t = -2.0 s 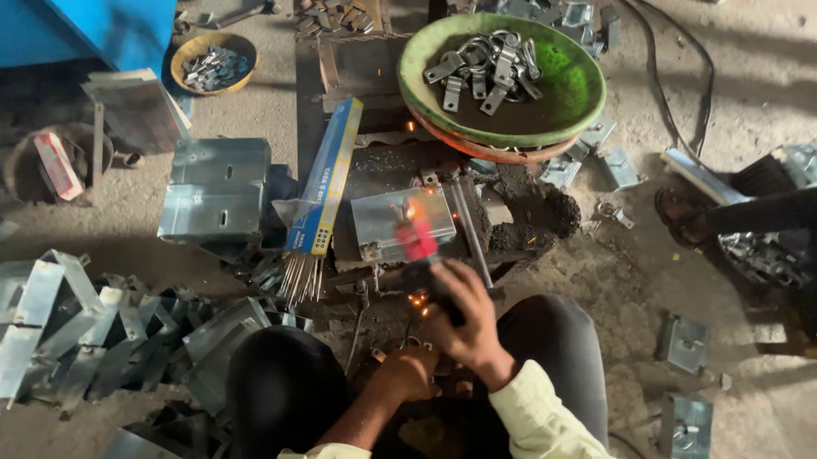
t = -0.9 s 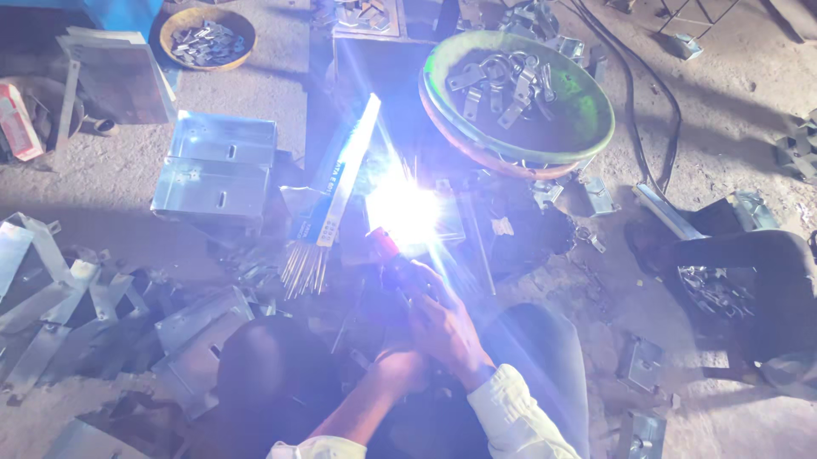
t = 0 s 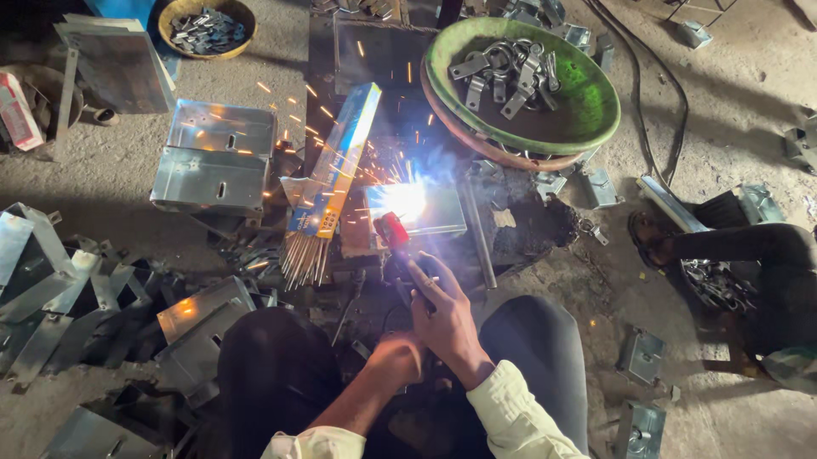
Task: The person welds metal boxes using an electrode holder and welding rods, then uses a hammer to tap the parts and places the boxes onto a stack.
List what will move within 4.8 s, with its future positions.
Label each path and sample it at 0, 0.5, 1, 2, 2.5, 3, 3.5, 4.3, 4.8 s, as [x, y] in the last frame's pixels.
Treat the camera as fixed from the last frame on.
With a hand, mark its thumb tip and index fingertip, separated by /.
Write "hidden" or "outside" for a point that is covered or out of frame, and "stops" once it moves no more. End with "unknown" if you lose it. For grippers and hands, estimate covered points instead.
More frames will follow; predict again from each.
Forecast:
red and black electrode holder: [398, 249] [396, 253] [546, 236] [583, 368] stops
galvanized metal box: [416, 210] [416, 210] [416, 210] [404, 202] [570, 271] [631, 440] [653, 201] hidden hidden
left hand: [427, 372]/[421, 359] [423, 371]/[419, 358] [416, 354]/[412, 339] [386, 235]/[338, 190] [521, 311]/[518, 302] [413, 332]/[428, 305] [385, 318]/[392, 299] [153, 395]/[127, 391] [180, 420]/[168, 407]
right hand: [419, 293]/[410, 259] [414, 298]/[404, 265] [550, 278]/[557, 244] [625, 350]/[614, 358] [537, 340]/[541, 326] [636, 416]/[634, 422] [722, 241]/[726, 232] [391, 342]/[385, 325] [395, 334]/[395, 315]

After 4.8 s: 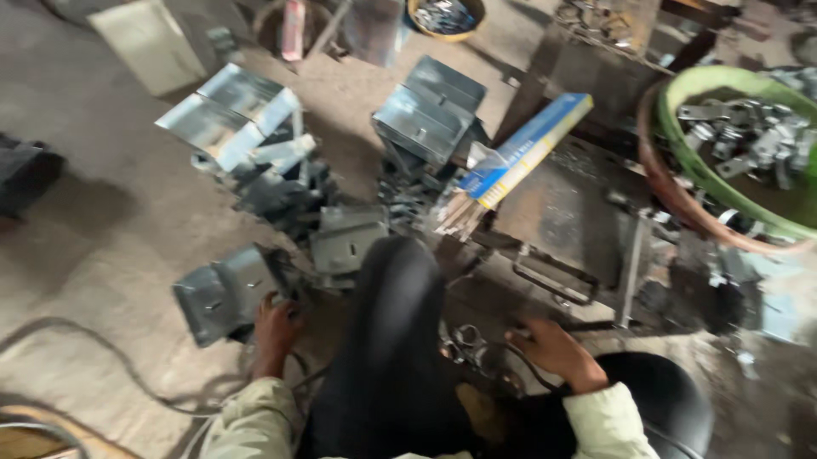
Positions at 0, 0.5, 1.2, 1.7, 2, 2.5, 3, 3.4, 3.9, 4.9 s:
galvanized metal box: hidden hidden [422, 175] [544, 229] [555, 252] [553, 275] [576, 273] [570, 264] [570, 254] [549, 268]
metal ring latch: hidden hidden hidden hidden hidden [752, 160] [792, 175] [550, 240] [571, 271] [552, 277]
left hand: [303, 314]/[299, 300] [354, 283]/[356, 274] [393, 193]/[392, 165] [556, 243]/[566, 207] [591, 289]/[591, 247] [531, 274]/[527, 235] [578, 253]/[564, 213] [550, 227]/[544, 223] [584, 303]/[582, 294] [553, 333]/[553, 297]
right hand: [508, 336]/[512, 321] [511, 343]/[511, 323] [519, 349]/[518, 327] [541, 337]/[537, 323] [752, 191]/[750, 181] [713, 182]/[723, 168] outside [584, 283]/[583, 268] [574, 290]/[580, 270] [622, 283]/[633, 274]

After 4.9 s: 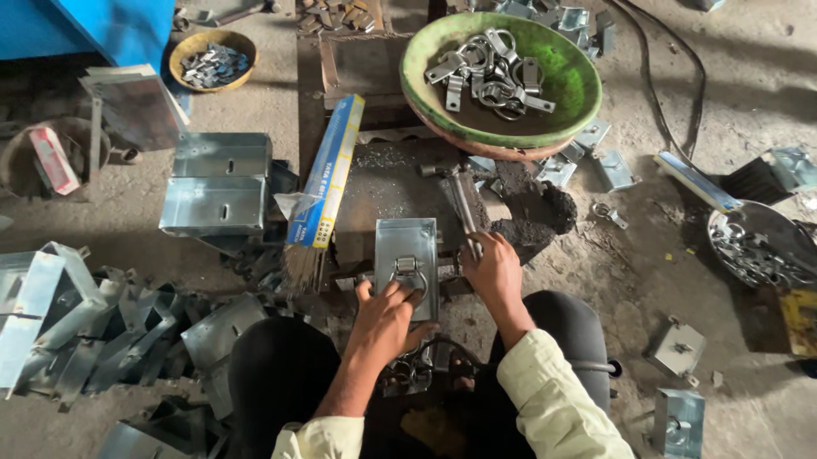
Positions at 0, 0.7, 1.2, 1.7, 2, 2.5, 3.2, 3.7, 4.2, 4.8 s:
red and black electrode holder: [615, 371] [615, 371] [615, 371] [615, 371] [615, 371] [615, 371] [623, 379] [629, 242] [454, 254] [439, 251]
galvanized metal box: [406, 265] [404, 256] [375, 178] [372, 184] [373, 190] [394, 199] [390, 206] [391, 211] stops
metal-handled hammer: [465, 214] [460, 229] [462, 250] [469, 225] [472, 218] [483, 203] [421, 189] stops
left hand: [433, 326]/[418, 293] [427, 308]/[417, 287] [360, 135]/[350, 161] [349, 198]/[357, 189] [364, 225]/[367, 229] [383, 205]/[381, 181] [385, 191]/[379, 191] [385, 198]/[382, 193] stops
right hand: [465, 246]/[469, 233] [460, 263]/[460, 262] [451, 276]/[449, 276] [453, 261]/[467, 226] [459, 258]/[470, 229] [481, 254]/[474, 221] [632, 361]/[606, 357] [651, 265]/[624, 236] [433, 279]/[466, 251] [418, 277]/[458, 244]

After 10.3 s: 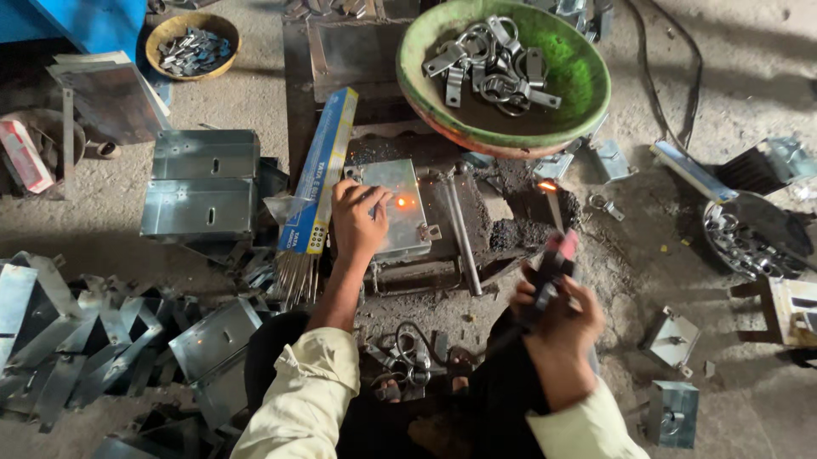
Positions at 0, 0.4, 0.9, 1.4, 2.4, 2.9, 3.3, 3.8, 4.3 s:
red and black electrode holder: [550, 273] [626, 368] [590, 376] [600, 385] [639, 422] [639, 422] [617, 381] [590, 247] [459, 260]
galvanized metal box: [393, 209] [405, 200] [390, 199] [365, 207] [427, 301] [416, 216] [404, 217] stops
metal ring latch: hidden hidden hidden [360, 225] [428, 280] [409, 198] [399, 207] stops
left hand: [385, 197]/[386, 192] [412, 220]/[365, 194] [428, 235]/[352, 223] [314, 245]/[366, 228] [369, 321]/[440, 313] [400, 268]/[360, 217] [363, 261]/[355, 183] [355, 264]/[330, 241] [325, 267]/[312, 255]
right hand: [574, 285]/[547, 265] [651, 380]/[633, 365] [597, 386]/[600, 378] [582, 390]/[580, 375] [444, 269]/[477, 231] [651, 331]/[660, 335] [608, 371]/[599, 370] [602, 257]/[570, 227] [428, 284]/[470, 245]

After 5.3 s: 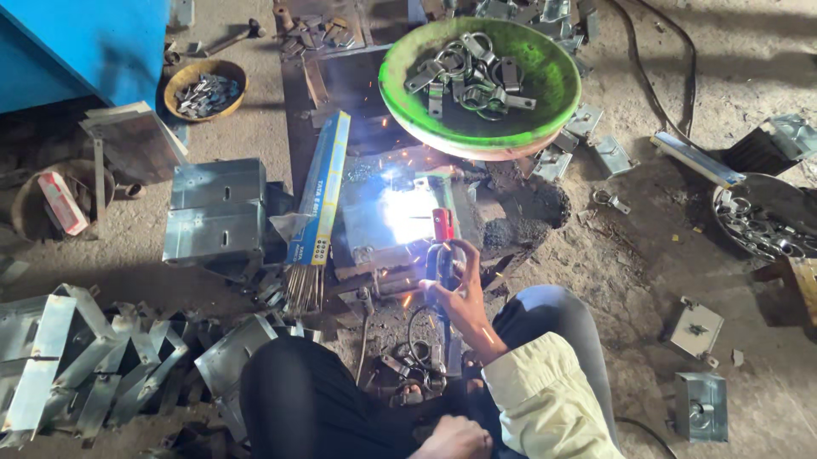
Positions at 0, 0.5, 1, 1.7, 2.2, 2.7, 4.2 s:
red and black electrode holder: [443, 252] [444, 254] [421, 256] [356, 276] [349, 269] [346, 269] [586, 240]
left hand: [478, 443]/[474, 445] [469, 441]/[467, 436] [472, 429]/[472, 422] [488, 422]/[490, 413] [485, 432]/[495, 408] [485, 428]/[493, 409] [450, 406]/[470, 392]
right hand: [427, 284]/[453, 240] [426, 283]/[453, 242] [430, 299]/[437, 252] [395, 311]/[364, 280] [387, 313]/[362, 276] [386, 312]/[360, 274] [613, 271]/[587, 247]

